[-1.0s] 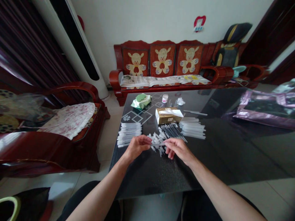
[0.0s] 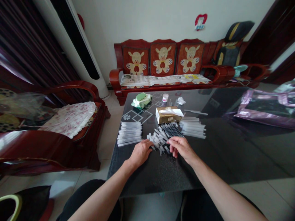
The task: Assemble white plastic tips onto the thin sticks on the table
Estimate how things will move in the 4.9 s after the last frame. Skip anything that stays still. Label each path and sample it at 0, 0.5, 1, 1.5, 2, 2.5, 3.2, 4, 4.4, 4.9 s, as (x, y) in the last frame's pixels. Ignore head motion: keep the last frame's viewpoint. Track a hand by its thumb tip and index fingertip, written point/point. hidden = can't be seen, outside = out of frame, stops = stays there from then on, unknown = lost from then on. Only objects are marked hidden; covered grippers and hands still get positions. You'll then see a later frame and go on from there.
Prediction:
translucent white pen barrel: (162, 137) (162, 137) (159, 141) (158, 142) (155, 144) (155, 144) (153, 144) stops
small white plastic cap: (153, 147) (154, 149) (144, 137) (147, 139) (148, 138) (149, 140) stops
left hand: (152, 149)/(155, 147) (153, 150)/(154, 150) (145, 138)/(146, 136) (149, 139)/(149, 138) (148, 136)/(151, 138) (148, 137)/(152, 139) (146, 136)/(151, 140) stops
right hand: (169, 140)/(167, 144) (169, 140)/(167, 144) (168, 143)/(167, 148) (167, 145)/(167, 149) (160, 148)/(160, 153) (161, 148)/(160, 155) (158, 149)/(159, 156) (159, 147)/(158, 157) (158, 149)/(158, 157) (157, 151)/(159, 156)

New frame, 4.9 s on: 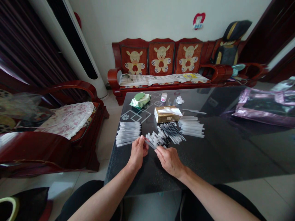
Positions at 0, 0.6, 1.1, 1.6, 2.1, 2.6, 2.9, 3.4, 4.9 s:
translucent white pen barrel: (151, 145) (151, 145) (154, 145) (136, 138) (130, 131) (131, 130) hidden hidden hidden
translucent white pen barrel: hidden hidden hidden hidden hidden hidden (192, 134) (191, 134) (148, 142)
left hand: (144, 136)/(149, 141) (145, 137)/(149, 143) (150, 142)/(153, 139) (141, 139)/(144, 139) (125, 132)/(128, 132) (128, 132)/(131, 127) (135, 133)/(137, 130) (135, 133)/(138, 130) (149, 138)/(149, 141)
right hand: (156, 151)/(157, 155) (157, 149)/(157, 158) (160, 148)/(161, 157) (162, 144)/(165, 152) (165, 143)/(165, 149) (173, 138)/(171, 141) (195, 134)/(193, 132) (197, 136)/(195, 136) (173, 140)/(174, 140)

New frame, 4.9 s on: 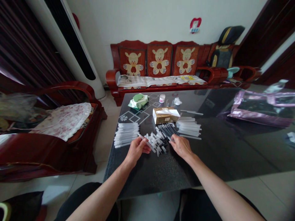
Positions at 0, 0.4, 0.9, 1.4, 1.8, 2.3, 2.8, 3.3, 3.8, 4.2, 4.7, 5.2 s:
translucent white pen barrel: (147, 143) (145, 141) (134, 133) (140, 137) (149, 143) (146, 139) (144, 139) (146, 140) stops
thin black pen refill: (169, 138) (170, 139) (159, 142) (156, 145) (154, 146) hidden hidden hidden hidden hidden hidden hidden
left hand: (148, 139)/(148, 141) (145, 137)/(146, 139) (131, 131)/(133, 131) (137, 133)/(138, 134) (146, 140)/(148, 139) (142, 137)/(142, 136) (144, 137)/(144, 137) (145, 137)/(145, 138) stops
right hand: (171, 141)/(172, 141) (173, 139)/(173, 141) (168, 147)/(169, 149) (165, 149)/(166, 151) (159, 144)/(160, 148) (169, 140)/(168, 141) (164, 138)/(166, 141) (160, 143)/(160, 143) (159, 144)/(159, 144) (159, 143)/(159, 144) (160, 142)/(159, 143) (160, 141)/(159, 145)

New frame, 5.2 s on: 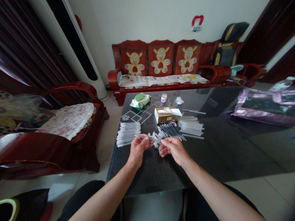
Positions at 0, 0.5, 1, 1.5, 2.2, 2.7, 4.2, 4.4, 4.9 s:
translucent white pen barrel: (149, 139) (149, 139) (149, 139) (149, 139) (150, 139) (161, 130) (156, 138) (156, 139) (151, 142)
left hand: (148, 137)/(148, 137) (148, 137)/(148, 137) (148, 137)/(148, 137) (148, 138)/(148, 137) (149, 138)/(148, 137) (151, 140)/(151, 136) (141, 134)/(144, 133) (144, 135)/(146, 134) (144, 133)/(149, 134)
right hand: (162, 140)/(161, 144) (161, 141)/(161, 144) (161, 142)/(161, 144) (161, 142)/(161, 144) (162, 140)/(161, 146) (167, 136)/(166, 139) (165, 141)/(163, 145) (164, 141)/(163, 146) (156, 147)/(155, 150)

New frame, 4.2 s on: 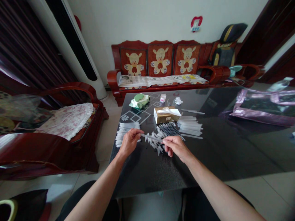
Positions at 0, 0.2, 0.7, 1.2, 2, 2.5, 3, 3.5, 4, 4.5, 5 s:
translucent white pen barrel: (154, 138) (155, 139) (150, 142) (148, 144) (150, 144) (152, 147) (130, 131) (130, 131) hidden hidden hidden
translucent white pen barrel: (192, 136) (192, 136) (192, 136) (192, 136) (192, 136) (192, 136) (192, 136) (191, 136) (190, 135) (183, 135) (156, 155)
left hand: (140, 135)/(143, 133) (143, 135)/(145, 134) (143, 133)/(147, 134) (141, 135)/(145, 139) (144, 136)/(148, 138) (152, 147)/(157, 148) (126, 131)/(128, 131) (127, 131)/(130, 129) (146, 143)/(150, 142) (150, 145)/(154, 143) (156, 146)/(156, 150)
right hand: (163, 141)/(162, 145) (163, 141)/(162, 146) (155, 147)/(154, 149) (153, 150)/(153, 153) (156, 146)/(154, 154) (158, 146)/(158, 154) (164, 142)/(162, 147) (183, 133)/(179, 136) (194, 136)/(192, 135) (185, 139)/(184, 139) (156, 151)/(156, 153)

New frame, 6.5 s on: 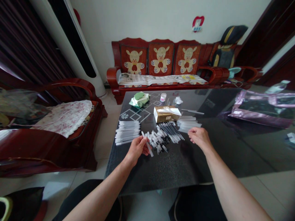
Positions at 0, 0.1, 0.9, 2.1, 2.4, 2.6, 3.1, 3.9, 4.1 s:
translucent white pen barrel: (148, 145) (148, 145) (144, 140) (143, 137) (150, 142) (153, 144) (150, 142) stops
thin black pen refill: hidden hidden (176, 133) (158, 146) (159, 147) hidden hidden hidden hidden
left hand: (148, 137)/(149, 142) (148, 137)/(149, 141) (143, 133)/(144, 137) (144, 134)/(145, 137) (150, 138)/(151, 141) (151, 140)/(153, 142) (148, 137)/(148, 139) (150, 137)/(150, 140) (150, 137)/(151, 139)
right hand: (188, 134)/(187, 134) (188, 136)/(188, 138) (182, 139)/(182, 140) (168, 154)/(169, 154) (165, 152)/(166, 153) (165, 148)/(165, 149) (163, 149)/(163, 147) stops

